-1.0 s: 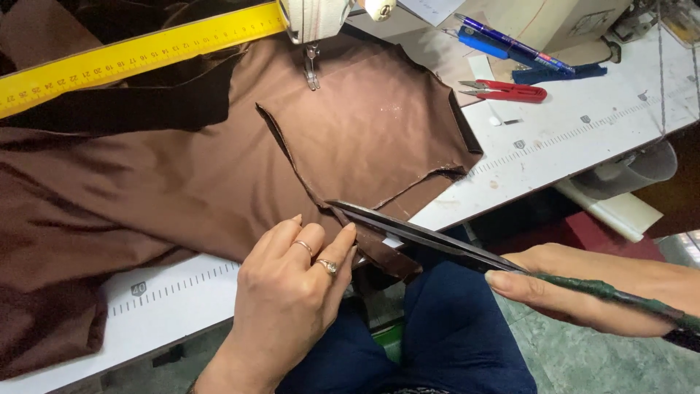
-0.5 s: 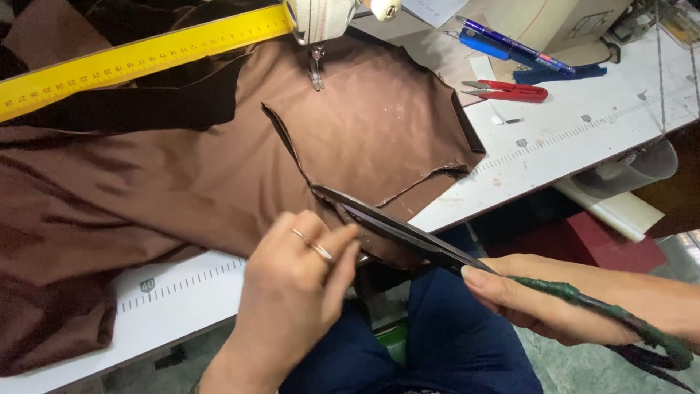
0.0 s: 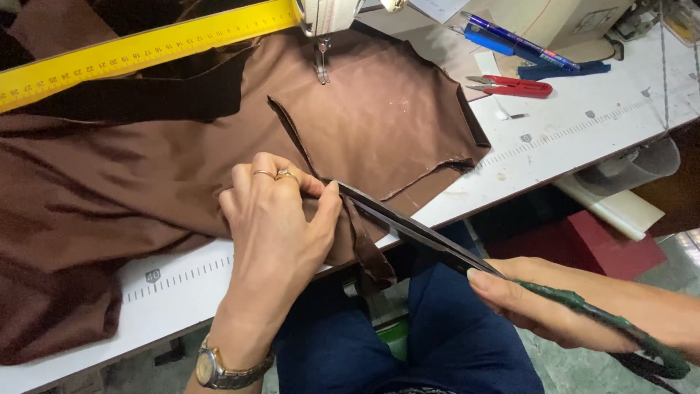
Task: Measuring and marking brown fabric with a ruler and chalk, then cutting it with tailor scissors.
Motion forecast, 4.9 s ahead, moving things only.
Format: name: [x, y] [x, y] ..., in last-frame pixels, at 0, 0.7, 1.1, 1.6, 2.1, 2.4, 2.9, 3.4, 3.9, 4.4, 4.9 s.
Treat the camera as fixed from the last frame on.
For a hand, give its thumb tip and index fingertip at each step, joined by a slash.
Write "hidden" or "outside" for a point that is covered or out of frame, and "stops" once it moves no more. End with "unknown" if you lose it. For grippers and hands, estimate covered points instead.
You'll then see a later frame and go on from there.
large tailor scissors with green-wrapped handles: [487, 269] [484, 272] [478, 279] [470, 282] [452, 278] [449, 280] [437, 275] [431, 273] [427, 271] [421, 271] [418, 271]
narrow strip of brown fabric: [363, 243] [364, 243] [360, 245] [363, 243] [360, 246] [360, 248] [359, 247] [358, 250] [357, 251] [354, 256] [351, 260]
left hand: [334, 187]/[321, 204] [329, 191]/[322, 206] [332, 195]/[323, 201] [331, 197]/[325, 210] [328, 199]/[323, 213] [332, 196]/[324, 209] [329, 201]/[320, 211] [336, 202]/[321, 210] [332, 205]/[319, 211] [327, 211]/[313, 218] [322, 215]/[308, 222]
right hand: [460, 271]/[511, 314] [460, 281]/[507, 323] [455, 283]/[519, 331] [454, 286]/[492, 333] [437, 279]/[470, 335] [428, 282]/[479, 336] [423, 267]/[450, 336] [409, 263]/[452, 330] [406, 263]/[447, 328] [400, 262]/[430, 330] [414, 265]/[434, 329]

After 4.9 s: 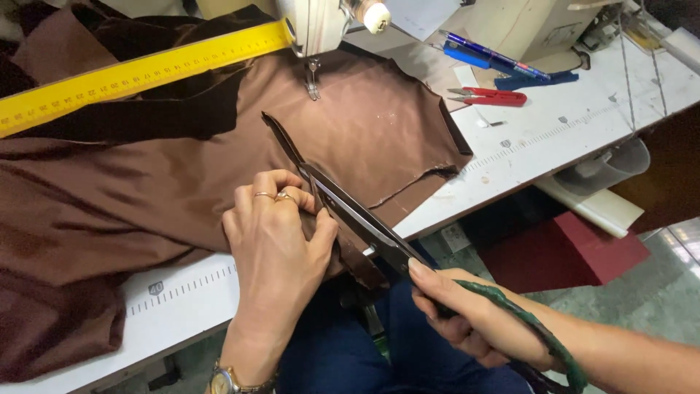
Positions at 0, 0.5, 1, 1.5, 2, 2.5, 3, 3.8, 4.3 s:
large tailor scissors with green-wrapped handles: [416, 263] [424, 256] outside [661, 48] [639, 56] [639, 56] [639, 56] [639, 56] hidden
narrow strip of brown fabric: [352, 254] [351, 252] [344, 247] [327, 168] [538, 86] [574, 109] [658, 139] hidden hidden
left hand: [324, 213]/[311, 220] [325, 215]/[313, 223] [327, 220]/[311, 213] [334, 181]/[333, 180] [523, 70]/[526, 73] [563, 98]/[560, 100] [608, 181]/[606, 172] [489, 232]/[496, 229] [350, 181]/[334, 135]
right hand: [412, 255]/[434, 314] [422, 257]/[460, 302] [695, 175]/[692, 201] [662, 54]/[681, 37] outside [584, 124]/[558, 84] [675, 136]/[669, 130] [585, 104]/[581, 113] [430, 140]/[398, 100]

